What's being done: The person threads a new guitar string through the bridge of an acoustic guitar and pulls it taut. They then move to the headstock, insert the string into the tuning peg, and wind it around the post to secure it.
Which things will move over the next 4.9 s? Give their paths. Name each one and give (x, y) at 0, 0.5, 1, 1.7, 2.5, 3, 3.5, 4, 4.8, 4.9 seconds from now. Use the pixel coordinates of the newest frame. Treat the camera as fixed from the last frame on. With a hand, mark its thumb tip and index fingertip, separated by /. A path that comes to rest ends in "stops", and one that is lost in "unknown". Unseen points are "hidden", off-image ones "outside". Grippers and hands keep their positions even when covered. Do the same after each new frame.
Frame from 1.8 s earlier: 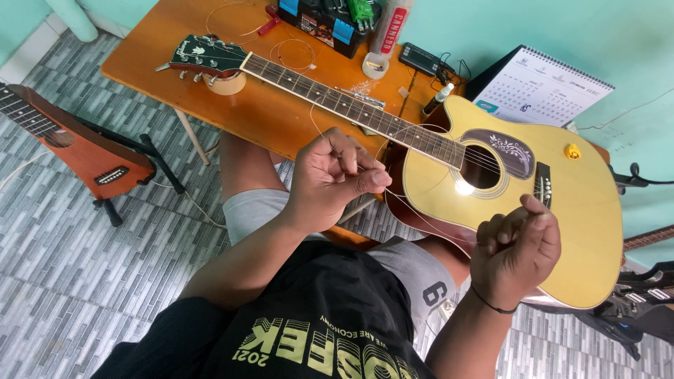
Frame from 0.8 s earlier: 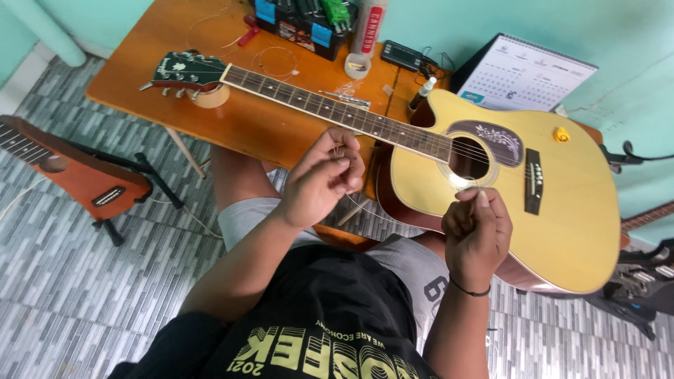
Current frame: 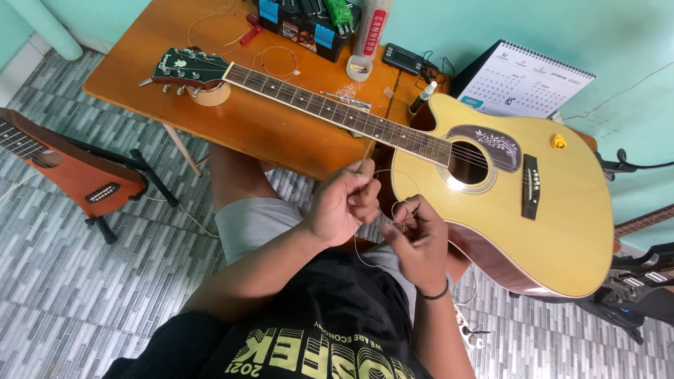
thin metal guitar string: (388, 211) (391, 194) (392, 195) (394, 191) (391, 199) (394, 205) (394, 205) (391, 210) (397, 214) (395, 215)
left hand: (367, 179)/(352, 187) (367, 174)/(355, 196) (352, 165)/(341, 189) (378, 173)/(360, 197) (374, 167)/(358, 195) (373, 159)/(357, 187) (370, 158)/(358, 188) (377, 162)/(361, 192) (390, 182)/(367, 213) (386, 179)/(365, 209)
right hand: (380, 229)/(394, 223) (461, 199)/(446, 176) (467, 198)/(444, 207) (440, 198)/(411, 193) (411, 201)/(391, 211) (424, 195)/(403, 202) (375, 235)/(397, 193) (386, 218)/(408, 241) (420, 208)/(406, 217) (409, 209)/(402, 228)

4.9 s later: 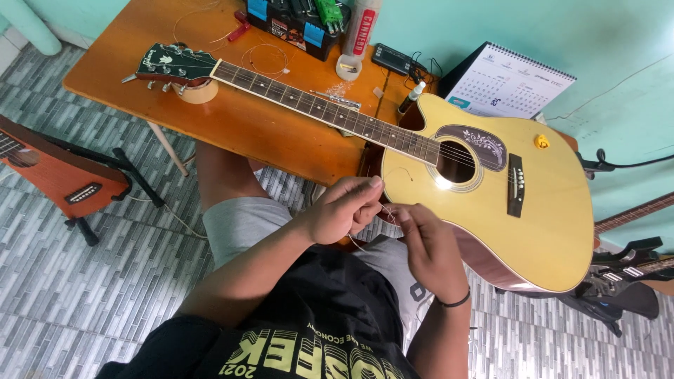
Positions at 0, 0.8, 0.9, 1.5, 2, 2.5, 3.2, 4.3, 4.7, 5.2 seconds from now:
thin metal guitar string: (385, 214) (406, 210) (404, 212) (378, 219) (384, 210) (386, 222) (382, 216) (386, 208) (387, 216) (386, 215)
left hand: (376, 178)/(356, 208) (396, 199)/(356, 205) (394, 201)/(354, 209) (383, 202)/(361, 195) (374, 198)/(350, 198) (386, 231)/(355, 227) (385, 201)/(360, 200) (377, 184)/(375, 202) (387, 210)/(407, 200) (386, 213)/(384, 218)
right hand: (399, 208)/(392, 226) (448, 201)/(426, 217) (434, 195)/(417, 208) (379, 217)/(382, 236) (495, 231)/(460, 200) (404, 207)/(390, 204) (391, 208)/(387, 218) (405, 208)/(390, 213) (404, 208)/(386, 212) (414, 202)/(399, 215)

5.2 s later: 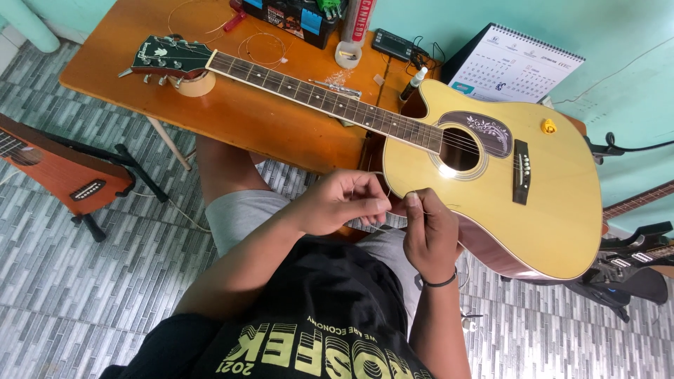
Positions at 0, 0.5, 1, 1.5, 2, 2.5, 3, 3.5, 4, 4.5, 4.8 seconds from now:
thin metal guitar string: (388, 208) (380, 205) (385, 197) (392, 198) (394, 202) (382, 200) (377, 202) (379, 202) (369, 206) (378, 209) (379, 201)
left hand: (387, 207)/(385, 212) (381, 193)/(380, 198) (382, 184)/(383, 189) (380, 173)/(387, 174) (389, 189)/(393, 191) (383, 175)/(385, 182) (378, 179)/(375, 190) (370, 178)/(368, 198) (380, 181)/(358, 201) (382, 209)/(364, 204) (373, 174)/(361, 165)
right hand: (416, 194)/(401, 209) (403, 199)/(393, 210) (429, 190)/(409, 168) (465, 212)/(442, 200) (424, 187)/(410, 183) (375, 228)/(372, 217) (407, 202)/(387, 196) (473, 188)/(435, 193) (406, 233)/(384, 204) (415, 194)/(406, 194) (406, 199)/(401, 198)

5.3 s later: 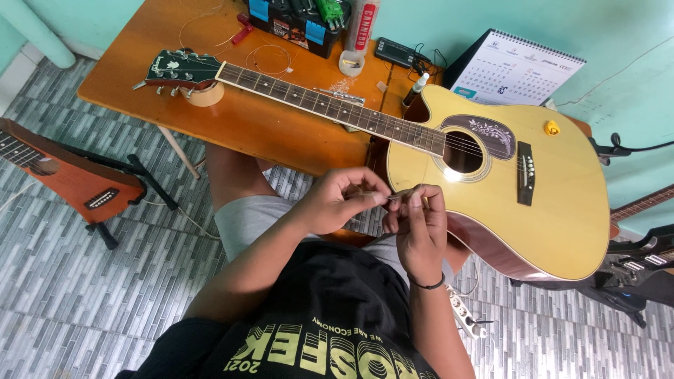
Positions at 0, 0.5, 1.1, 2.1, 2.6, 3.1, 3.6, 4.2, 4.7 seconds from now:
left hand: (381, 195)/(386, 195) (388, 199)/(390, 200) (392, 199)/(407, 206) (390, 185)/(382, 195) (388, 188)/(391, 196) (392, 211)/(398, 209) (396, 218)/(388, 213) (396, 204)/(395, 210) (394, 192)/(392, 201)
right hand: (417, 197)/(413, 196) (425, 195)/(419, 194) (440, 195)/(436, 193) (427, 194)/(423, 195) (422, 194)/(419, 195) (422, 197)/(419, 198) (416, 196)/(413, 199) (435, 197)/(431, 196) (422, 199)/(420, 198)

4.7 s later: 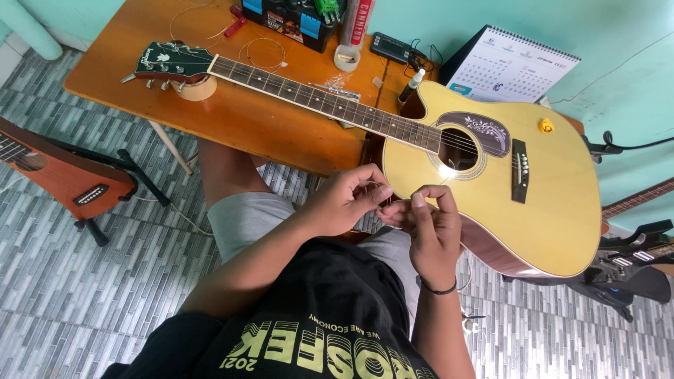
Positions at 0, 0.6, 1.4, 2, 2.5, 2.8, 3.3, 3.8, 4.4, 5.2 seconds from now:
thin metal guitar string: (379, 204) (375, 205) (377, 207) (376, 203) (372, 214) (370, 215) (379, 210) (379, 217) (368, 209) (298, 41)
left hand: (390, 190)/(388, 199) (384, 201)/(379, 195) (377, 210)/(379, 198) (378, 210)/(381, 191) (384, 211)/(384, 201) (383, 204)/(382, 197) (378, 193)/(381, 195) (382, 207)/(391, 185) (363, 179)/(366, 175) (257, 119)/(247, 99)
right hand: (419, 197)/(416, 196) (405, 203)/(403, 206) (415, 199)/(410, 199) (420, 197)/(417, 198) (412, 193)/(407, 194) (395, 199)/(397, 201) (402, 199)/(410, 188) (405, 197)/(423, 184) (399, 202)/(408, 200) (312, 37)/(311, 36)

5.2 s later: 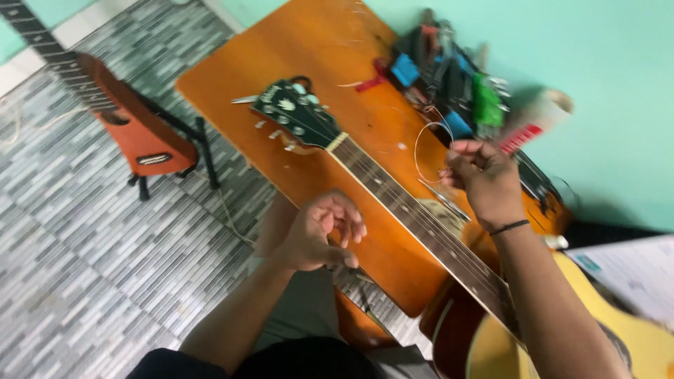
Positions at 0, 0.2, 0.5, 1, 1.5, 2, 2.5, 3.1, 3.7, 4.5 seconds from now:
thin metal guitar string: (435, 153) (406, 128) (379, 122) stops
left hand: (354, 263)/(353, 224) (331, 244)/(325, 222) (242, 128)/(239, 143) (250, 117)/(264, 140) (263, 120)/(271, 130) (257, 116)/(263, 138) (266, 117)/(260, 133) (254, 144)/(263, 124) (262, 120)/(269, 130) (260, 119)/(262, 133)
right hand: (452, 154)/(451, 151) (426, 150)/(429, 140) (414, 213)/(419, 194) (401, 225)/(411, 212) (410, 236)/(432, 228) (411, 236)/(430, 228) (412, 240)/(439, 242) (410, 241)/(435, 228) (413, 238)/(440, 248) (414, 240)/(440, 248)

